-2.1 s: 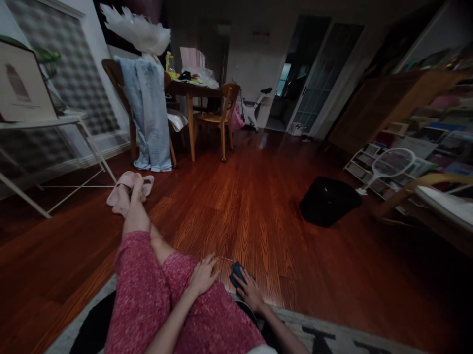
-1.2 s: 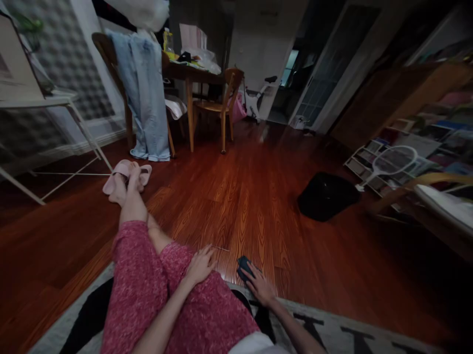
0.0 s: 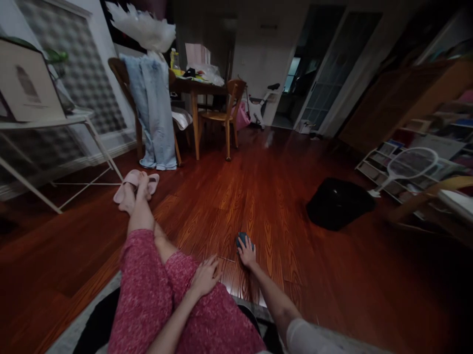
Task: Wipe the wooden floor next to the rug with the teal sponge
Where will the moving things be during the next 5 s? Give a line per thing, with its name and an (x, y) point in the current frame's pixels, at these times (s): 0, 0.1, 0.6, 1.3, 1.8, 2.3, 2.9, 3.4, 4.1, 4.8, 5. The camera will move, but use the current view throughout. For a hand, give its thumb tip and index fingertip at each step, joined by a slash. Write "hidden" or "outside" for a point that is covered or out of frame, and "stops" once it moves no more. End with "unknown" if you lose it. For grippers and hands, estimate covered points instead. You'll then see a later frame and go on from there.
teal sponge: (242, 241) (241, 241) (284, 280) (229, 259) (258, 258) (242, 224) (206, 234) (254, 251) (273, 263) (228, 260) (256, 249)
left hand: (221, 272)/(221, 262) (221, 271)/(221, 261) (221, 273)/(222, 261) (219, 272)/(219, 260) (202, 260)/(203, 254) (203, 261)/(204, 251) (201, 261)/(202, 249) (202, 259)/(202, 250) (198, 259)/(199, 251) stops
right hand: (239, 248)/(237, 239) (236, 248)/(235, 239) (279, 289)/(278, 275) (228, 269)/(225, 258) (260, 267)/(257, 256) (238, 229)/(240, 222) (208, 243)/(204, 236) (248, 257)/(250, 247) (269, 268)/(269, 258) (229, 269)/(222, 259) (256, 257)/(251, 249)

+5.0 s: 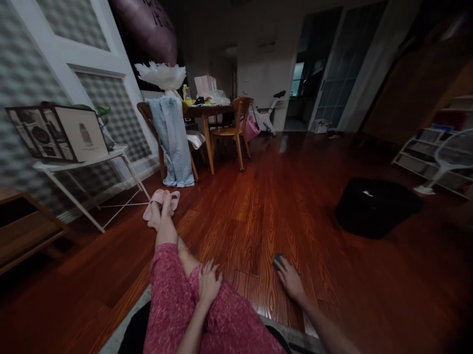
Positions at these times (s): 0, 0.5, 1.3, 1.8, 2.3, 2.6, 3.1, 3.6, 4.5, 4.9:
teal sponge: (280, 264) (317, 297) (318, 279) (273, 284) (265, 280) (266, 289) (261, 273) (257, 268) (264, 271) (261, 270)
right hand: (280, 272)/(275, 263) (308, 301)/(312, 288) (314, 284)/(311, 274) (273, 296)/(266, 283) (265, 289)/(258, 279) (267, 299)/(259, 286) (261, 283)/(254, 271) (257, 277)/(250, 266) (265, 282)/(257, 271) (260, 278)/(253, 268)

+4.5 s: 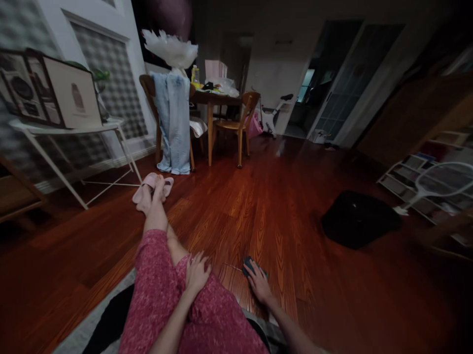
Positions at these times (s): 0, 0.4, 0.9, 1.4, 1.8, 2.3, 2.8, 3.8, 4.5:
teal sponge: (250, 266) (246, 264) (248, 266) (244, 274) (243, 268) (239, 271) (236, 261) (273, 244) (197, 231)
right hand: (249, 276)/(243, 265) (245, 272)/(239, 262) (247, 274)/(241, 264) (242, 285)/(237, 273) (242, 278)/(237, 267) (236, 282)/(232, 270) (236, 269)/(230, 259) (269, 248)/(271, 239) (199, 236)/(195, 228)

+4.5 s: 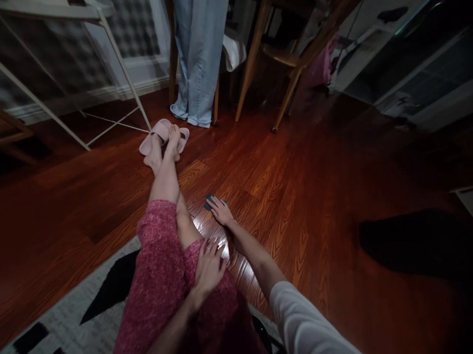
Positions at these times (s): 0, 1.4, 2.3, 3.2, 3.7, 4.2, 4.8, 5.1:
teal sponge: (211, 203) (234, 255) (248, 256) (252, 266) (285, 257) (265, 276) (255, 272) (255, 272)
right hand: (212, 209)/(209, 199) (230, 269)/(226, 256) (246, 265)/(243, 252) (248, 279)/(245, 264) (281, 264)/(279, 252) (260, 286)/(257, 269) (250, 283)/(247, 267) (250, 282)/(248, 265)

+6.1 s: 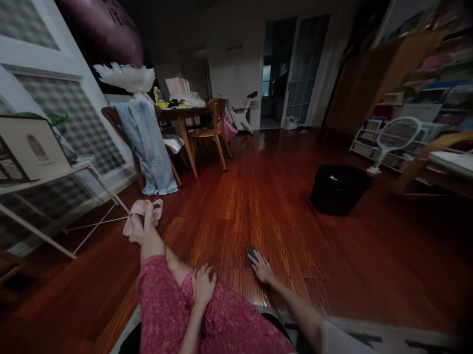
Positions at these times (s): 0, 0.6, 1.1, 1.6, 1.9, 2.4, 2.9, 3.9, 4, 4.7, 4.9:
teal sponge: (253, 258) (261, 286) (251, 250) (264, 279) (254, 249) (265, 292) (251, 251) (247, 258) (252, 273) (252, 253) (253, 281)
right hand: (252, 266)/(247, 256) (262, 299)/(254, 285) (251, 260)/(246, 248) (266, 291)/(258, 278) (253, 257)/(249, 247) (265, 307)/(258, 293) (249, 258)/(245, 249) (248, 268)/(242, 258) (252, 284)/(246, 273) (251, 261)/(247, 252) (256, 292)/(249, 282)

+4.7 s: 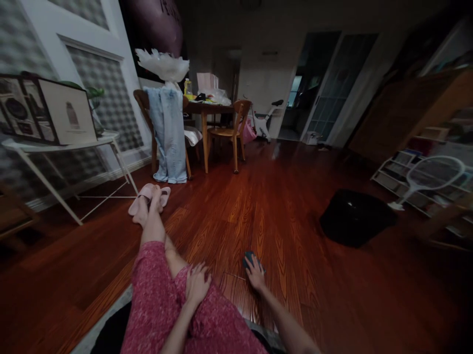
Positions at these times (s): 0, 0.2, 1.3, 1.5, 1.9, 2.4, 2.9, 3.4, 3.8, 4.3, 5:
teal sponge: (249, 262) (245, 290) (219, 274) (243, 285) (316, 299) (228, 273) (282, 291) (254, 265) (241, 292) (295, 287) (259, 280)
right hand: (246, 269)/(243, 259) (247, 303)/(240, 290) (221, 289)/(214, 278) (246, 297)/(239, 286) (310, 299)/(311, 288) (227, 285)/(223, 273) (283, 303)/(277, 291) (247, 271)/(247, 262) (244, 306)/(237, 294) (284, 284)/(288, 275) (261, 294)/(255, 282)

